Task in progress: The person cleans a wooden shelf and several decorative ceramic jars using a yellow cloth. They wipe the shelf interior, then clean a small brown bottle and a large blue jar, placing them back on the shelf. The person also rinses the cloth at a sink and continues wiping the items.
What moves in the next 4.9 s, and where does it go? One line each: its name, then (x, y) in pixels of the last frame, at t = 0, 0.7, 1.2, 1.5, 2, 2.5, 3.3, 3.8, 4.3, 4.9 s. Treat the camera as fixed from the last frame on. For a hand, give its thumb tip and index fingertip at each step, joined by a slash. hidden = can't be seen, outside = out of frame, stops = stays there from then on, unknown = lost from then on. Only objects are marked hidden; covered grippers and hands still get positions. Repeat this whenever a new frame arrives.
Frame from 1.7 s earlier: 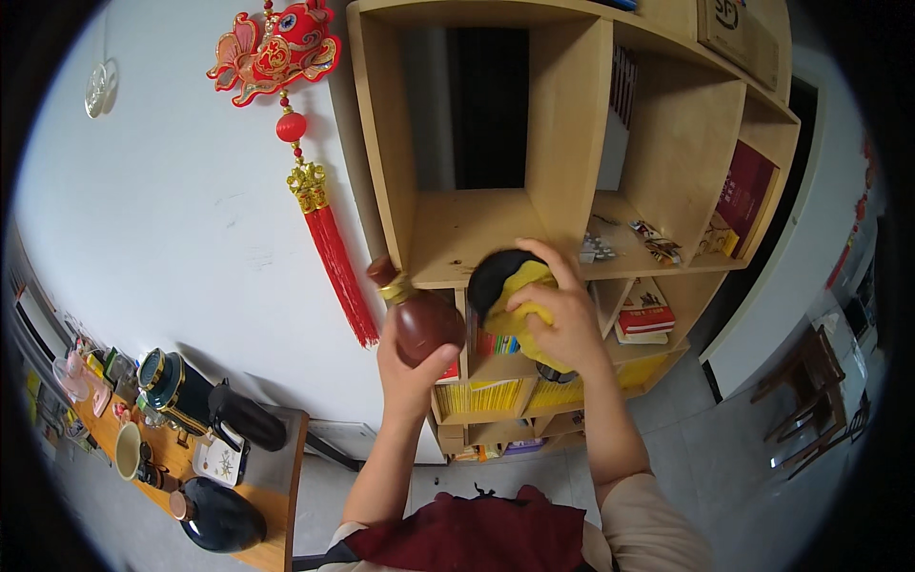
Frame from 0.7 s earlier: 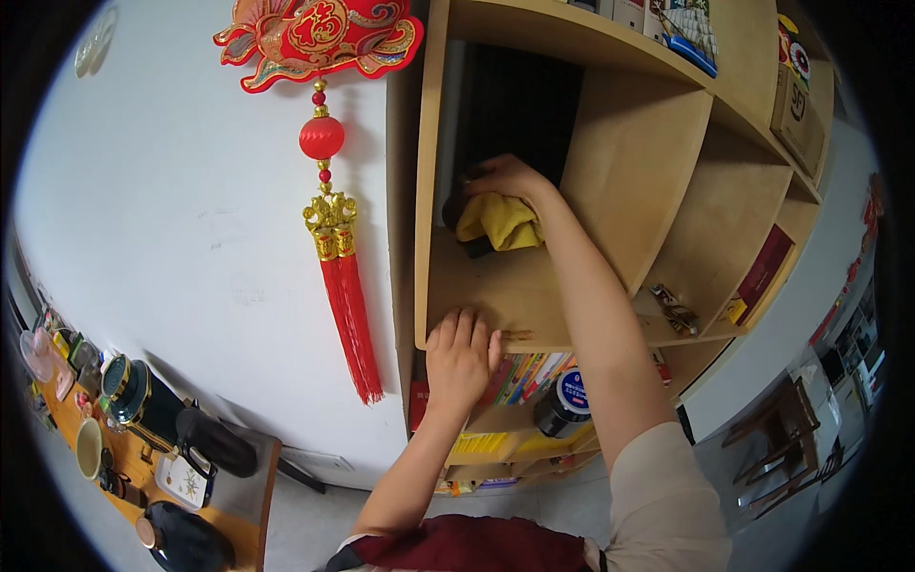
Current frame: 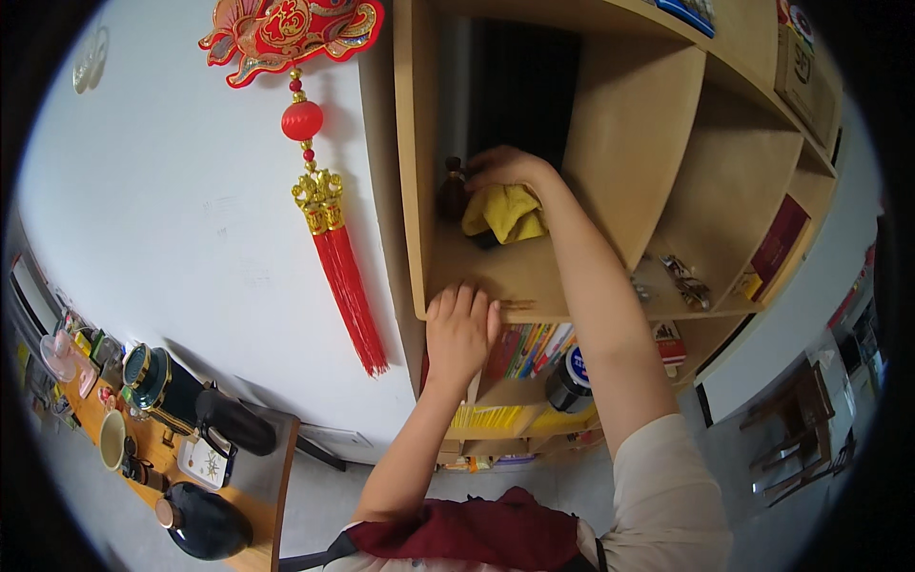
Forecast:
yellow and black cloth: (503, 213) (503, 505) (292, 521) (265, 491) hidden hidden hidden hidden (254, 482) (254, 482)
large blue ceramic jar: (207, 523) (207, 523) (207, 523) (207, 523) (206, 522) (205, 528) (212, 528) (218, 527) (215, 525) (257, 534)
left hand: (494, 304)/(479, 297) (361, 547)/(355, 538) outside outside/(220, 566) (182, 521)/(193, 506) (196, 542)/(198, 526) (222, 568)/(218, 559) (192, 495)/(209, 490) (186, 527)/(198, 514) (219, 527)/(231, 522)
right hand: (468, 189)/(470, 172) (490, 469)/(487, 475) (294, 506)/(288, 489) (273, 484)/(267, 468) (242, 505)/(245, 498) (217, 481)/(226, 479) (222, 456)/(230, 456) (258, 551)/(268, 536) (265, 521)/(271, 512) (295, 531)/(292, 525)

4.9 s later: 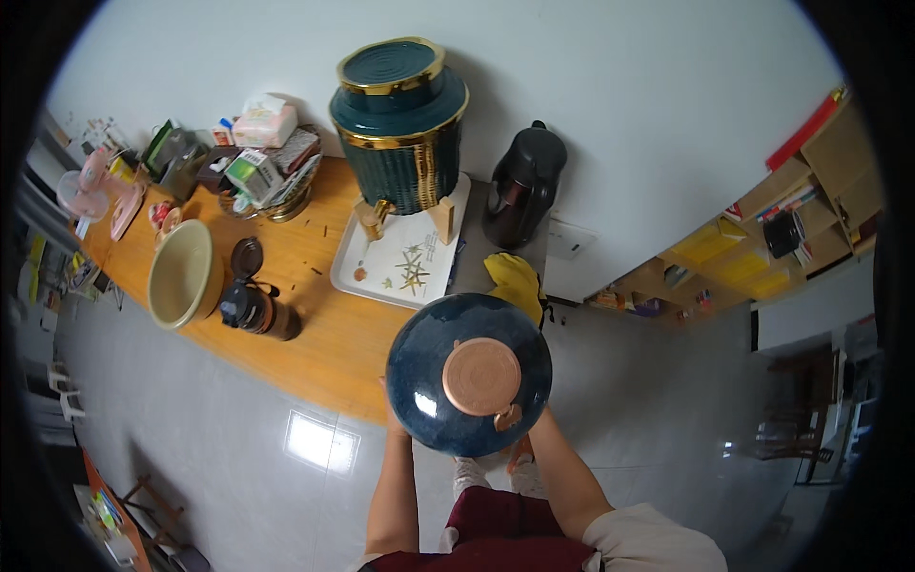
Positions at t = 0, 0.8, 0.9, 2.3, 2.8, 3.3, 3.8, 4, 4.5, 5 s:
large blue ceramic jar: (469, 375) (532, 408) (552, 399) hidden (860, 150) stops
left hand: (385, 377)/(407, 364) (443, 412)/(464, 406) (460, 405)/(481, 400) (832, 124)/(827, 121) (826, 107)/(818, 102) (831, 109)/(817, 104) (828, 108)/(815, 106) (833, 111)/(814, 102) (833, 120)/(812, 107) (829, 118)/(804, 101)
right hand: (527, 361)/(508, 355) (599, 398)/(580, 384) (621, 396)/(602, 380) (865, 184)/(854, 161) (857, 174)/(846, 149) (856, 179)/(841, 153) (858, 179)/(842, 153) (860, 181)/(843, 155) (857, 181)/(844, 156) (855, 187)/(844, 162)

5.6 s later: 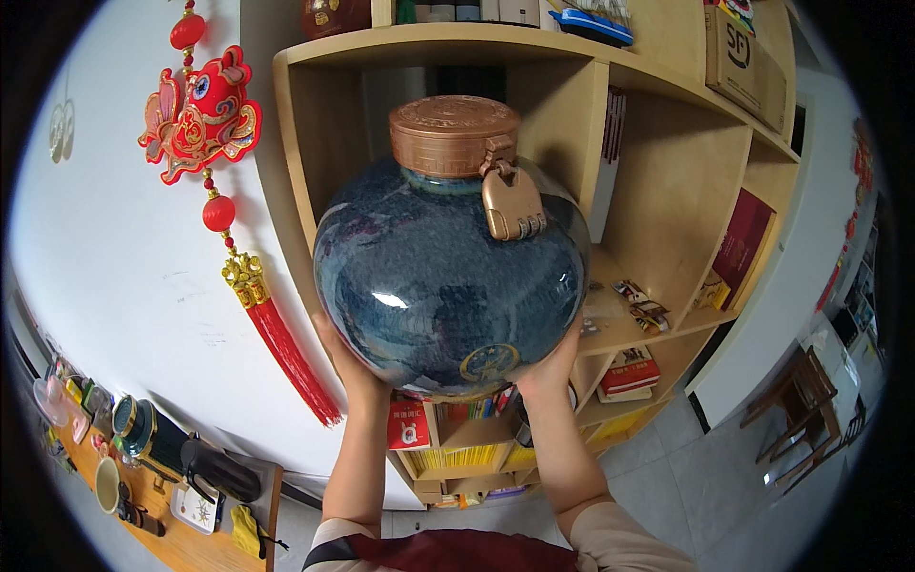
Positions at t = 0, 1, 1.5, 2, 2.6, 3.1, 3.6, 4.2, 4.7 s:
large blue ceramic jar: (450, 272) (452, 255) (455, 250) (455, 244) (451, 237) (447, 234) stops
left hand: (312, 315)/(343, 289) (325, 293)/(359, 263) (334, 282)/(371, 255) (349, 262)/(377, 249) (470, 358)/(389, 323) (453, 345)/(383, 308) (452, 333)/(387, 300) (455, 331)/(388, 302) (451, 341)/(394, 304)
right hand: (577, 296)/(540, 273) (567, 287)/(539, 264) (502, 349)/(548, 298) (493, 336)/(546, 285) (490, 358)/(528, 299) (467, 345)/(523, 287) (468, 336)/(525, 278) (466, 334)/(523, 276) (480, 328)/(520, 276)

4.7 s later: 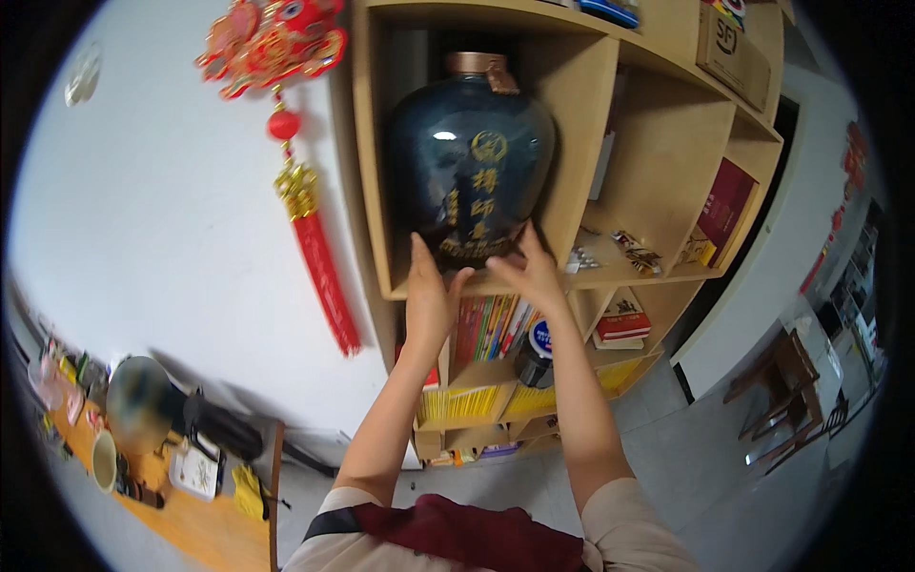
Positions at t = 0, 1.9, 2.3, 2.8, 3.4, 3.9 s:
yellow and black cloth: (249, 492) (435, 474) (551, 421) (492, 291) (490, 286) (488, 283)
left hand: (467, 269)/(415, 234) (330, 470)/(331, 468) (449, 347)/(423, 308) (471, 259)/(391, 212) stops
right hand: (491, 261)/(525, 219) (478, 468)/(451, 452) (567, 424)/(562, 397) (488, 252)/(522, 229) (481, 246)/(515, 227) (479, 246)/(519, 225)

